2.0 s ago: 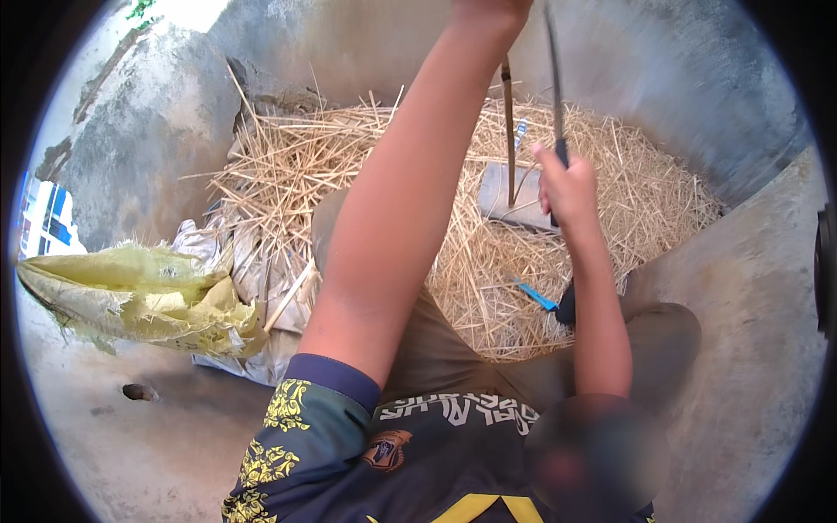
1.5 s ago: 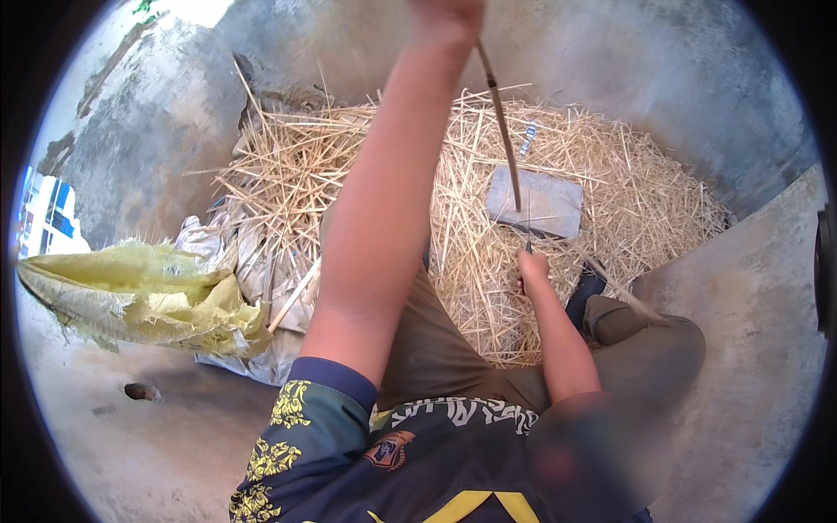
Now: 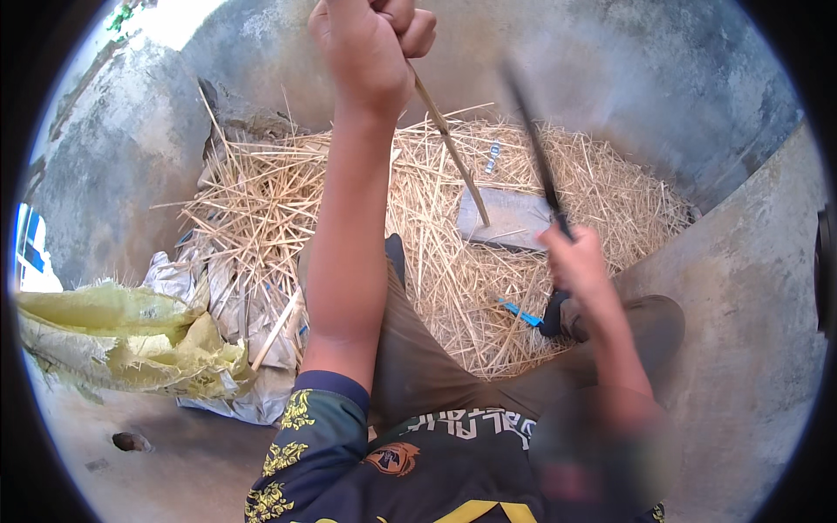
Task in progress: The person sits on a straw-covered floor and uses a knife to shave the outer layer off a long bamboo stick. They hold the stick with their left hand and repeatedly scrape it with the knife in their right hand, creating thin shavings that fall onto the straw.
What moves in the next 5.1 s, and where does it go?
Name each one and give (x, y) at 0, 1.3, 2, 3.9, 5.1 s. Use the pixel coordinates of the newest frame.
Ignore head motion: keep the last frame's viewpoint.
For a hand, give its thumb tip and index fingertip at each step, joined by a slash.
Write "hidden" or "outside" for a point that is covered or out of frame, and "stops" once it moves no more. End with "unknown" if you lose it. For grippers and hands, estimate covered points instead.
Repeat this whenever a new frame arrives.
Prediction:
long bamboo stick: (432, 109) (511, 107) (572, 131) (569, 116) (574, 128)
black knife: (547, 183) (655, 162) (544, 224) (526, 229) (524, 241)
left hand: outside/(368, 5) outside outside/(589, 6) outside outside
right hand: (545, 232)/(555, 255) (630, 204)/(634, 234) (527, 265)/(543, 275) (527, 244)/(531, 256) (521, 271)/(525, 280)

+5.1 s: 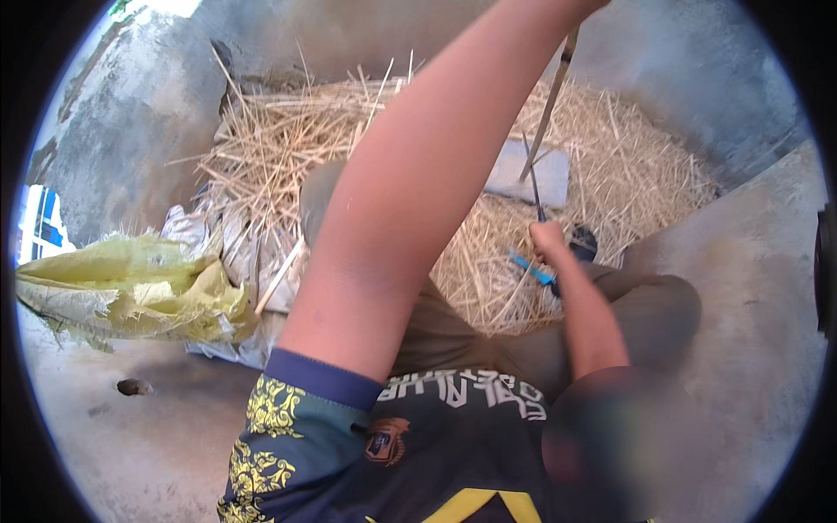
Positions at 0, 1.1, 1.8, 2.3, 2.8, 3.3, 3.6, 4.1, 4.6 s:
long bamboo stick: (566, 59) (541, 44) (501, 32) (526, 30) (554, 34) (524, 27) (505, 17) outside (489, 8)
black knife: (536, 194) (686, 36) (531, 205) (542, 128) (539, 177) (546, 181) (655, 51) (568, 171) (522, 215)
right hand: (532, 224)/(535, 234) (634, 56)/(637, 91) (527, 226)/(529, 233) (534, 158)/(544, 172) (531, 190)/(545, 189) (537, 204)/(537, 214) (634, 27)/(640, 57) (555, 184)/(555, 196) (515, 228)/(521, 238)

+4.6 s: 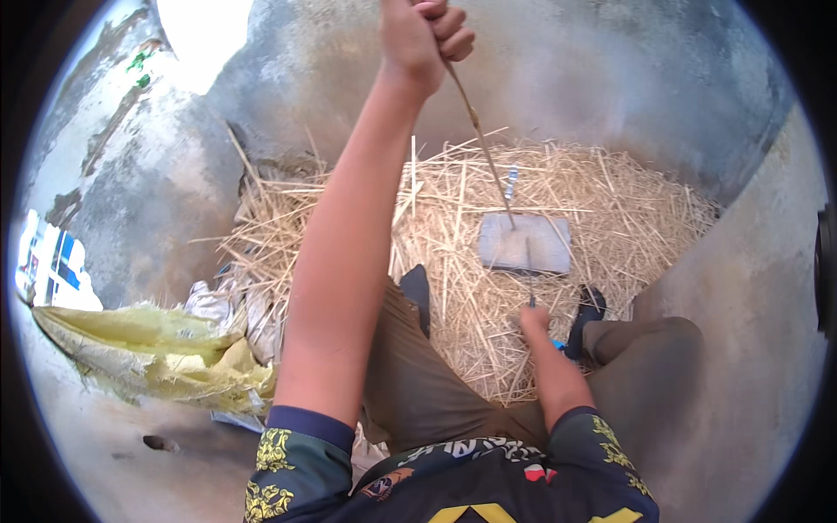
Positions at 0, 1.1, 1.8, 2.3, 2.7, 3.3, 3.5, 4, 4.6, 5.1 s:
long bamboo stick: (471, 111) (373, 136) (389, 122) (414, 132) (418, 139) (414, 155) (414, 172) (462, 182) (470, 197) (451, 192)
black knife: (531, 285) (577, 171) (695, 137) (516, 276) (606, 222) (543, 238) (548, 233) (576, 222) (610, 266) (502, 285)
left hand: outside/(415, 8) (234, 87)/(288, 96) (268, 57)/(337, 90) (294, 70)/(360, 103) (300, 61)/(375, 101) (260, 57)/(344, 92) (233, 62)/(335, 104) (382, 69)/(417, 110) (392, 81)/(431, 117) (353, 100)/(395, 132)
right hand: (526, 300)/(532, 308) (545, 206)/(547, 220) (626, 222)/(617, 211) (505, 287)/(508, 296) (560, 287)/(555, 307) (527, 273)/(528, 295) (532, 272)/(534, 290) (550, 269)/(549, 288) (550, 286)/(541, 297) (492, 298)/(494, 314)

